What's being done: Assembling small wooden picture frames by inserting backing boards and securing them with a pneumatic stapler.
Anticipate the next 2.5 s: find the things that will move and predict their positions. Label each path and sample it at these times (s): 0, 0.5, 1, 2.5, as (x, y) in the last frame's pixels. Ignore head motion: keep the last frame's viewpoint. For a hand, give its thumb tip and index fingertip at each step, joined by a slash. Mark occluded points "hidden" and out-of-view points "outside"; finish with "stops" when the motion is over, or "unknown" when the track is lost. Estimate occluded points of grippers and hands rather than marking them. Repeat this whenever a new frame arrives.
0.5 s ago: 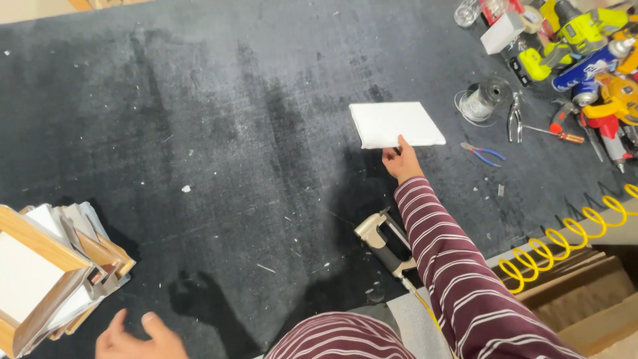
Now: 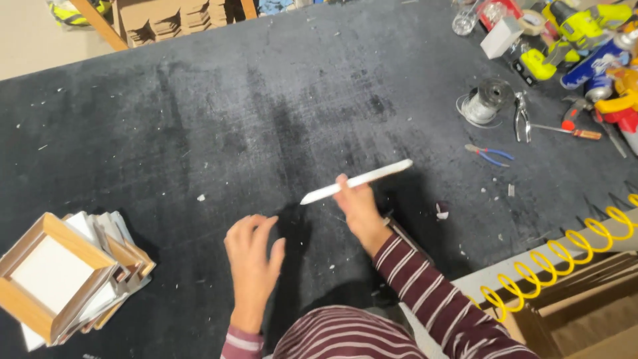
small white canvas on wooden frame: (356, 182) (315, 273) (292, 285) (302, 288)
left hand: (278, 240)/(275, 221) (284, 287)/(289, 284) (338, 268)/(341, 252) (352, 256)/(351, 262)
right hand: (341, 176)/(341, 184) (337, 260)/(340, 264) (350, 252)/(353, 252) (382, 259)/(391, 235)

